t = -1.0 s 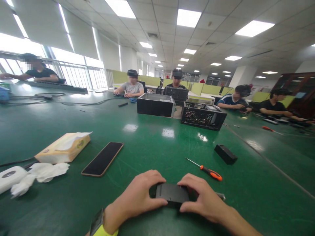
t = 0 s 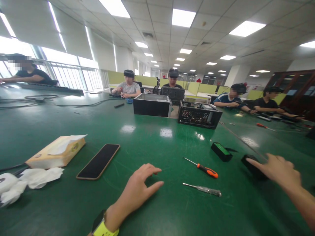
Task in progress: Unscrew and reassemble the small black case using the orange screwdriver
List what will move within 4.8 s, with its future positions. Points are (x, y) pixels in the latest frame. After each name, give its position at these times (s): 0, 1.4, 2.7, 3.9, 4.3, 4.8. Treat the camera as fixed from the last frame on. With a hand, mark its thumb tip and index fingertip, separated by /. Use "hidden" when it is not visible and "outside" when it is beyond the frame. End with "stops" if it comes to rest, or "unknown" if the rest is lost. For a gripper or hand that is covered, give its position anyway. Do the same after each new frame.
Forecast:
small black case: (253, 167) (239, 161) stops
small black case: (221, 151) (169, 193) stops
black case lid: (231, 150) (218, 146) (170, 191) stops
orange and black screwdriver: (203, 168) (203, 168) (209, 169) (193, 164) (192, 164) (189, 164)
left hand: (162, 182)/(163, 173) (168, 205)/(168, 184) (167, 203)/(168, 185) (168, 201)/(170, 186) stops
right hand: (245, 154)/(255, 154) (217, 150)/(217, 148) (210, 165)/(208, 165) (189, 156)/(195, 160) (189, 155)/(195, 159) (190, 162)/(187, 154)

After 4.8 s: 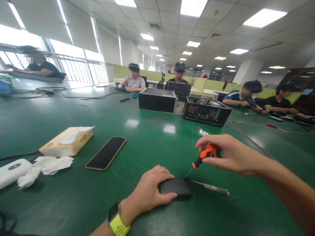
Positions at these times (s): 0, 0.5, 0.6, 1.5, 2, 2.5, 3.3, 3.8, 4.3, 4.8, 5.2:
small black case: (176, 189) (176, 190) (176, 189) (176, 189) (176, 189) (175, 188) (177, 190) (177, 189) (177, 188) (175, 188) (184, 187)
black case lid: (176, 186) (177, 187) (176, 186) (176, 187) (176, 186) (174, 186) (177, 187) (177, 186) (177, 185) (175, 185) (184, 185)
orange and black screwdriver: (199, 161) (196, 159) (193, 167) (194, 168) (193, 168) (188, 176) (208, 164) stops
thin clear-handled screwdriver: (211, 187) (211, 187) (211, 187) (211, 187) (211, 187) (213, 190) (217, 194) (208, 193) (201, 187) (212, 186) (194, 193)
left hand: (176, 197)/(176, 183) (177, 197)/(176, 184) (176, 197)/(176, 183) (176, 198)/(177, 182) (176, 197)/(177, 182) (175, 196)/(177, 182) (175, 196)/(176, 182) (177, 196)/(176, 181) (177, 195)/(176, 182) (174, 194)/(174, 181) (176, 196)/(174, 174)
right hand: (200, 159)/(197, 151) (196, 152)/(200, 155) (194, 155)/(199, 158) (194, 158)/(198, 161) (194, 164)/(197, 162) (194, 180)/(187, 169) (218, 199)/(220, 202) (207, 194)/(212, 198) (204, 191)/(208, 194) (212, 189)/(214, 198) (191, 196)/(187, 184)

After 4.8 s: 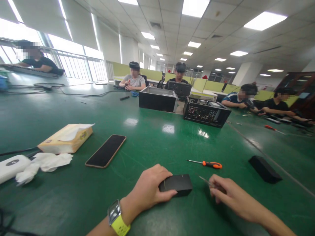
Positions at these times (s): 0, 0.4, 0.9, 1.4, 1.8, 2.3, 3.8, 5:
small black case: (265, 169) (265, 169) (265, 169) (221, 202) (185, 194) (185, 192) (185, 195) (185, 196)
small black case: (176, 186) (185, 185) (237, 148) stops
black case lid: (176, 183) (184, 183) (237, 146) stops
orange and black screwdriver: (207, 164) (207, 164) (207, 164) (207, 164) (207, 164) (222, 180) (201, 175) (199, 131)
thin clear-handled screwdriver: (212, 184) (194, 191) (239, 148) (229, 206) (219, 156) (219, 157) hidden (230, 168)
left hand: (174, 192)/(174, 179) (176, 194)/(174, 172) (170, 180)/(172, 169) (187, 215)/(187, 176) (185, 218)/(184, 192) (181, 208)/(186, 189) (184, 207)/(187, 189) (183, 206)/(185, 189)
right hand: (211, 187)/(213, 196) (191, 194)/(187, 182) (236, 146)/(247, 153) (235, 220)/(225, 206) (221, 156)/(220, 155) (219, 183)/(220, 186) (201, 174)/(205, 173) (234, 172)/(231, 173)

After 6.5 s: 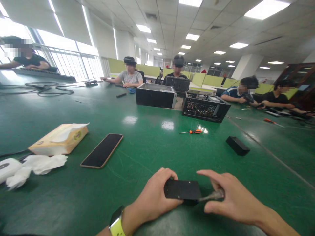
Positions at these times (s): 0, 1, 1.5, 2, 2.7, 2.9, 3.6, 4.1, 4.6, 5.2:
small black case: (182, 192) (189, 194) (282, 179) stops
small black case: (238, 146) (238, 146) (238, 146) (178, 185) stops
black case lid: (239, 143) (239, 143) (239, 143) (178, 183) stops
orange and black screwdriver: (192, 132) (192, 132) (192, 132) (192, 132) (190, 130) (195, 132) (204, 161) (198, 154) (197, 156) (191, 162)
thin clear-handled screwdriver: (212, 197) (208, 201) (274, 150) (195, 175) (228, 139) stops
left hand: (179, 201)/(178, 185) (182, 206)/(183, 176) (175, 189)/(179, 174) (177, 202)/(178, 166) (172, 193)/(176, 176) (173, 195)/(175, 174) (177, 192)/(177, 177) (177, 193)/(177, 179) (179, 196)/(176, 178) (179, 195)/(176, 179)
right hand: (202, 204)/(198, 175) (204, 208)/(204, 198) (269, 145)/(279, 153) (195, 175)/(195, 169) (188, 134)/(190, 130) (192, 134)/(194, 130) (199, 159)/(195, 162) (194, 153)/(196, 159) (189, 159)/(192, 161) (185, 165)/(188, 170)

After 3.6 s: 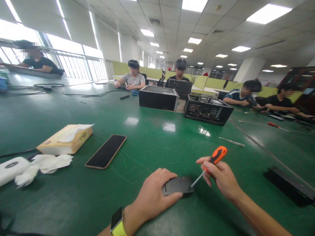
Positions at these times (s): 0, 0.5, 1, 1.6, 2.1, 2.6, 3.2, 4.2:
orange and black screwdriver: (210, 165) (203, 158) (202, 159) (196, 165) (200, 174) (217, 168) stops
thin clear-handled screwdriver: (233, 142) (233, 142) (233, 142) (233, 142) (233, 142) (229, 141) (214, 186) (219, 183)
right hand: (202, 162)/(198, 165) (198, 156)/(200, 162) (193, 162)/(196, 164) (189, 168)/(192, 173) (190, 180)/(190, 180) (225, 151)/(223, 144) (212, 193)/(213, 201) (218, 188)/(217, 191)

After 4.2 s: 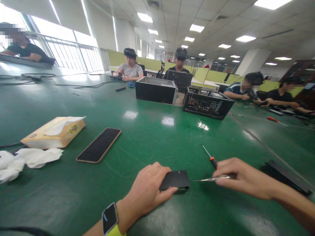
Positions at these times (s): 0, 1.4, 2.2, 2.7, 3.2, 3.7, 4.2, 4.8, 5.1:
small black case: (285, 177) (285, 177) (285, 177) (228, 192) (186, 203) (185, 198) (179, 195) stops
small black case: (175, 182) (170, 182) (250, 149) (253, 149) stops
black case lid: (175, 179) (170, 179) (251, 146) (255, 147) stops
orange and black screwdriver: (214, 161) (214, 161) (214, 161) (214, 161) (214, 161) (236, 169) (240, 172) (224, 168) (225, 169)
thin clear-handled screwdriver: (217, 178) (174, 179) (257, 147) (243, 149) (229, 151) (218, 145) stops
left hand: (175, 189)/(172, 176) (175, 201)/(170, 167) (171, 178)/(166, 157) (183, 207)/(183, 177) (185, 211)/(186, 193) (184, 209)/(187, 189) (174, 202)/(180, 187) (175, 206)/(179, 188) (176, 207)/(179, 188)
right hand: (215, 183)/(214, 185) (170, 200)/(176, 177) (251, 146)/(261, 150) unknown

